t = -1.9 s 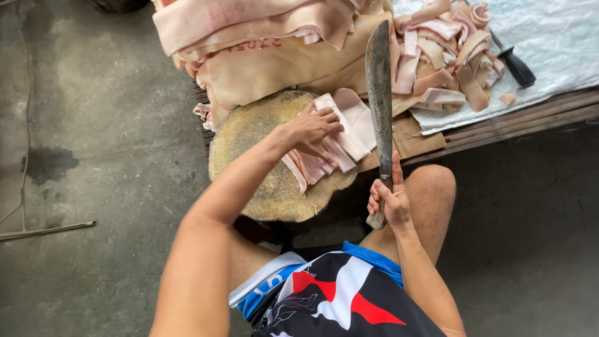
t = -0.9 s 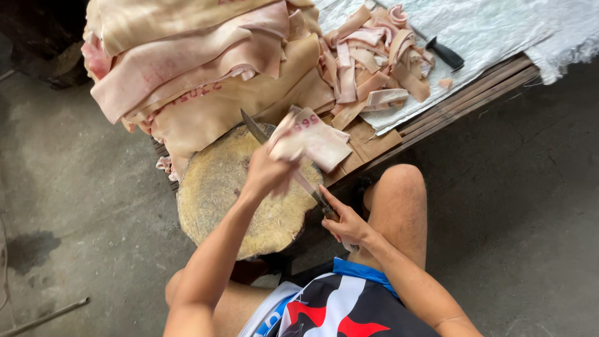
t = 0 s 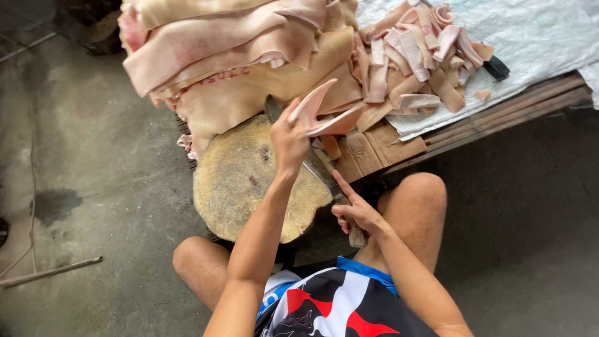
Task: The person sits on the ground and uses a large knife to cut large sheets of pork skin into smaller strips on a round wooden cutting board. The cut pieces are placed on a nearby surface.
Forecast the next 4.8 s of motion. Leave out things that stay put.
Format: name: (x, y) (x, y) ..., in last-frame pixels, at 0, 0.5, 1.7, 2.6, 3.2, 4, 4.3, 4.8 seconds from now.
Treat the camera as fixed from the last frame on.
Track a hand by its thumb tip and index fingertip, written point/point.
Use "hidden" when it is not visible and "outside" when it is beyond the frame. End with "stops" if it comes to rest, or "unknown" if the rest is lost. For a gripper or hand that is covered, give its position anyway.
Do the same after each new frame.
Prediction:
large machete-style knife: (318, 168) (322, 166) (254, 161) (275, 186) (267, 188) (262, 171) (247, 185) (356, 174)
rectangular pork skin piece stamped 5657: (323, 112) (274, 184) (246, 192) (232, 219) (239, 208) (229, 202) (240, 194) (242, 194)
left hand: (303, 123)/(301, 103) (221, 203)/(223, 192) (196, 205)/(197, 195) (191, 234)/(190, 224) (188, 225)/(187, 216) (188, 216)/(185, 206) (201, 203)/(201, 195) (201, 205)/(198, 197)
right hand: (334, 210)/(336, 173) (337, 197)/(336, 170) (290, 242)/(285, 213) (300, 228)/(296, 200) (296, 224)/(288, 199) (300, 229)/(294, 203) (283, 233)/(273, 211) (311, 258)/(301, 245)

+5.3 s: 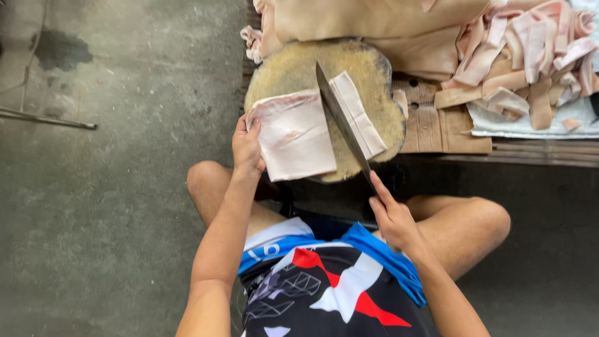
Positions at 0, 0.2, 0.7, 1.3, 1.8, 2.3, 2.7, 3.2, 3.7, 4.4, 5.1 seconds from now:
large machete-style knife: (352, 145) (354, 153) (345, 135) (339, 125) (340, 135) (352, 112) (337, 144) (345, 126) (382, 122) (342, 129) (339, 136)
rectangular pork skin piece stamped 5657: (293, 135) (292, 143) (299, 141) (308, 136) (311, 142) (301, 143) (301, 147) (296, 142) (309, 137) stops
bunch of pale pork skin strips: (359, 114) (359, 114) (359, 114) (359, 114) (359, 114) (359, 114) (359, 114) (359, 114) (386, 104) (369, 107) (369, 107)
left hand: (258, 123)/(259, 115) (259, 123)/(260, 116) (261, 127)/(261, 119) (274, 128)/(273, 118) (276, 126)/(275, 117) (270, 132)/(268, 123) (268, 133)/(266, 124) (263, 133)/(263, 126) (269, 145)/(261, 138) (282, 140)/(276, 133) (277, 136)/(275, 130)
right hand: (371, 203)/(374, 175) (375, 211)/(376, 181) (361, 194)/(364, 166) (357, 192)/(362, 162) (349, 191)/(351, 167) (368, 201)/(376, 168) (352, 192)/(354, 164) (358, 207)/(366, 183) (384, 178)/(391, 151) (357, 196)/(361, 170) (357, 198)/(359, 172)

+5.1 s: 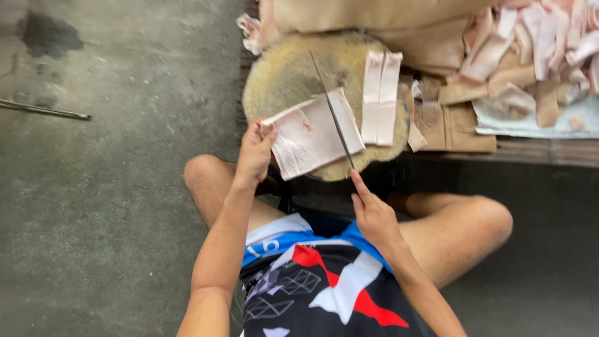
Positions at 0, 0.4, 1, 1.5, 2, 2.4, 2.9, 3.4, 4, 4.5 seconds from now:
large machete-style knife: (340, 133) (343, 126) (514, 148) (346, 125) (328, 134) (516, 152) (346, 149) (411, 118) (338, 139) (436, 117)
bunch of pale pork skin strips: (380, 98) (380, 98) (380, 98) (380, 98) (380, 98) (380, 98) (380, 98) (380, 98) (380, 98) (429, 128)
left hand: (277, 132)/(275, 126) (284, 129)/(282, 125) (280, 130)/(282, 128) (283, 130)/(286, 125) (297, 120)/(298, 114) (293, 118)/(293, 114) (289, 117)/(289, 114) (276, 118)/(276, 113) (323, 135)/(309, 123) (334, 172)/(402, 148)
right hand: (356, 196)/(360, 170) (359, 198)/(364, 170) (370, 209)/(379, 183) (359, 184)/(364, 158) (345, 192)/(348, 166) (366, 203)/(375, 179) (362, 199)/(364, 172) (386, 234)/(408, 210) (354, 189)/(357, 162) (422, 183)/(442, 155)

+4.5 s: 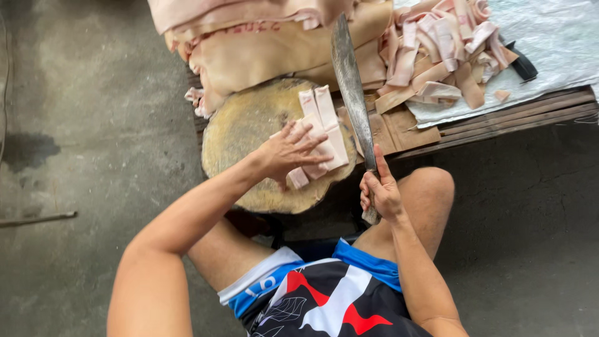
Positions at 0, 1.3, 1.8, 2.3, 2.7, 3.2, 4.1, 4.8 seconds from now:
large machete-style knife: (359, 117) (381, 90) (456, 68) (420, 75) (454, 76) (371, 95) (386, 115) (309, 156)
bunch of pale pork skin strips: (316, 136) (338, 121) (434, 28) stops
long pork skin sheet: hidden outside outside outside outside outside (302, 132) (274, 166)
left hand: (287, 190)/(335, 153) (337, 130)/(344, 118) (383, 109)/(394, 87) (357, 131)/(359, 131) (363, 13)/outside unknown
right hand: (367, 178)/(378, 147) (377, 156)/(396, 123) (413, 141)/(450, 117) (396, 152)/(423, 122) (408, 157)/(445, 130) (370, 161)/(382, 131) (375, 191)/(394, 153) (333, 201)/(336, 171)

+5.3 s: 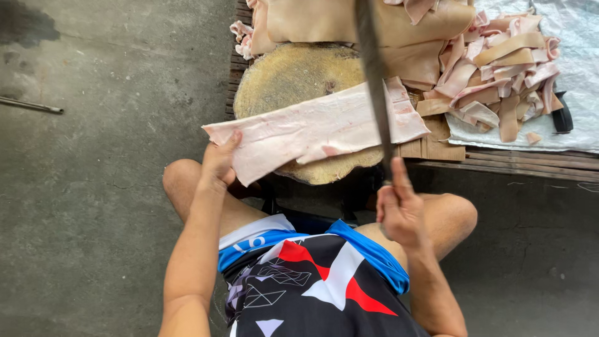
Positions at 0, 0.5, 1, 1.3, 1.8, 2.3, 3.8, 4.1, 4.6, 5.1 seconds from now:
large machete-style knife: (378, 103) (353, 131) (362, 136) (342, 131) (520, 147) (365, 119) (323, 122) (337, 112) (327, 138) (353, 134)
long pork skin sheet: (316, 129) (314, 129) (281, 139) (291, 138) (292, 134) (289, 137) (293, 136) (293, 135) (281, 136) (296, 149)
short pork skin piece stamped 0528: hidden hidden (395, 107) (395, 107) (395, 107) (402, 104) (418, 107) stops
left hand: (240, 134)/(241, 129) (236, 138)/(238, 132) (232, 140)/(233, 134) (246, 139)/(247, 133) (246, 139)/(246, 133) (250, 139)/(252, 132) (266, 138)/(268, 132) (265, 137)/(266, 129) (257, 134)/(258, 128) (275, 159)/(273, 150)
right hand: (385, 191)/(400, 161) (360, 193)/(365, 171) (371, 197)/(377, 171) (351, 188)/(356, 162) (402, 217)/(398, 206) (367, 187)/(373, 162) (344, 193)/(347, 168) (357, 198)/(363, 168) (345, 198)/(346, 174) (359, 199)/(367, 173)

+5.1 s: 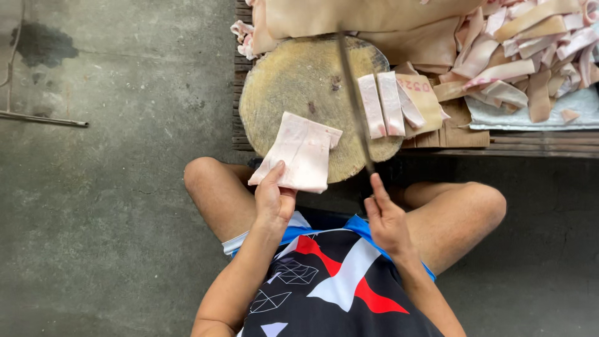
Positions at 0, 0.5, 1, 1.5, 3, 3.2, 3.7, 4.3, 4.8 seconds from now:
large machete-style knife: (361, 131) (359, 123) (357, 129) (345, 143) (357, 152) (382, 130) (383, 134) (346, 122) (502, 130)
long pork skin sheet: (298, 153) (308, 100) (301, 89) (294, 96) (264, 87) (279, 130) (312, 131) stops
few narrow pork skin strips: (386, 104) (386, 104) (386, 104) (386, 104) (386, 104) (395, 112) (400, 105) stops
left hand: (280, 158)/(279, 148) (282, 72)/(301, 75) (304, 86)/(268, 72) (291, 104)/(291, 92) (252, 100)/(250, 94) (284, 120)/(280, 119) (292, 102)/(292, 104) (286, 132)/(287, 127) (284, 130)/(285, 124)
right hand: (367, 199)/(376, 172) (359, 188)/(368, 160) (361, 195)/(368, 167) (359, 210)/(363, 180) (378, 212)/(382, 186) (386, 191)/(395, 165) (381, 194)/(394, 168) (358, 194)/(366, 168) (405, 228)/(406, 222)

